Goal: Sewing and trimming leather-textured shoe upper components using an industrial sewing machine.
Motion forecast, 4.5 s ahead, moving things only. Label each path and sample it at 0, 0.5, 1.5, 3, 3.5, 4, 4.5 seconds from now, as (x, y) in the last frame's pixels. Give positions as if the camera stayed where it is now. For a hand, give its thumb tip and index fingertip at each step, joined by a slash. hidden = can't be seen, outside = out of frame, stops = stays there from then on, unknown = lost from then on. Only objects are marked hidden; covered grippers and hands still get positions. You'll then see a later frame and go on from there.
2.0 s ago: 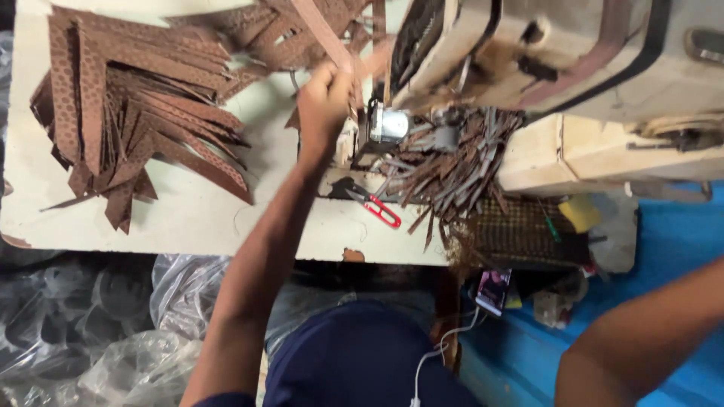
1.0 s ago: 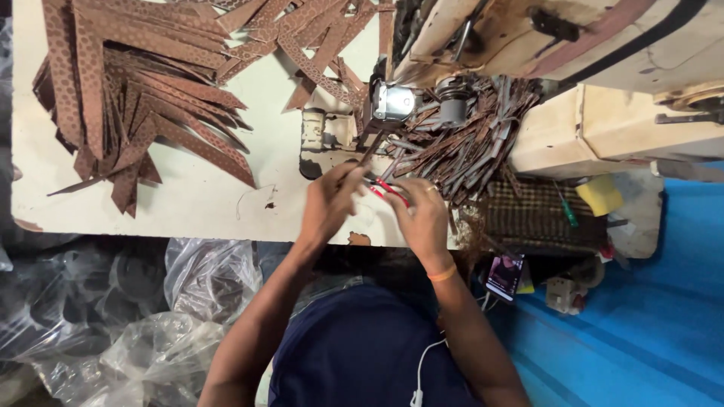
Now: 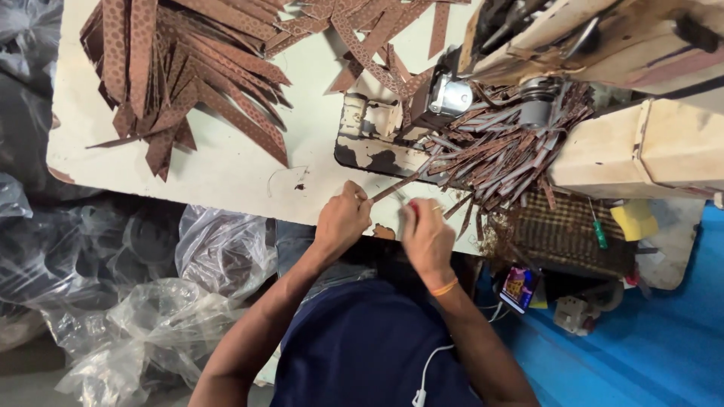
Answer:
red-handled thread snips: (409, 209) (411, 199) (441, 192) (447, 189) stops
thin brown leather strip: (391, 189) (387, 188) (384, 188) (406, 239) (401, 210) (420, 196) (420, 207)
V-shaped brown textured leather piece: hidden hidden hidden (443, 224) (423, 195) (428, 240) (428, 249)
left hand: (370, 198)/(360, 195) (368, 198)/(358, 194) (363, 202)/(357, 197) (399, 195)/(399, 186) (395, 177)/(397, 172) (416, 230)/(418, 217) (414, 233)/(414, 226)
right hand: (400, 208)/(407, 210) (398, 206)/(407, 206) (429, 196)/(436, 196) (406, 206)/(400, 199) (412, 230)/(405, 219) (422, 209)/(422, 202) (423, 210)/(426, 200)

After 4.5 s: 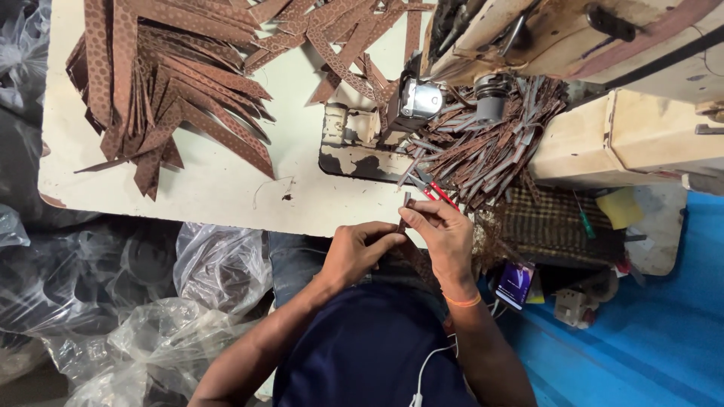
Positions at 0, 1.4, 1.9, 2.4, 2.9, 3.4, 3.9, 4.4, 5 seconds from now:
thin brown leather strip: (404, 213) (393, 167) (401, 95) (399, 84) hidden hidden hidden hidden hidden
V-shaped brown textured leather piece: (414, 253) (404, 220) (399, 146) (405, 130) (400, 124) (408, 108) (401, 103) (412, 127) (419, 121)
left hand: (399, 239)/(399, 231) (387, 200)/(374, 180) (398, 122)/(385, 102) (397, 102)/(385, 90) (393, 96)/(387, 87) (391, 102)/(383, 70) (393, 102)/(386, 64) (409, 143)/(371, 93) (460, 371)/(469, 363)
right hand: (406, 214)/(409, 205) (391, 220)/(405, 191) (395, 141)/(405, 107) (392, 131)/(406, 97) (395, 122)/(405, 90) (401, 106)/(411, 78) (405, 103)/(413, 75) (427, 192)/(438, 176) (433, 190)/(438, 178)

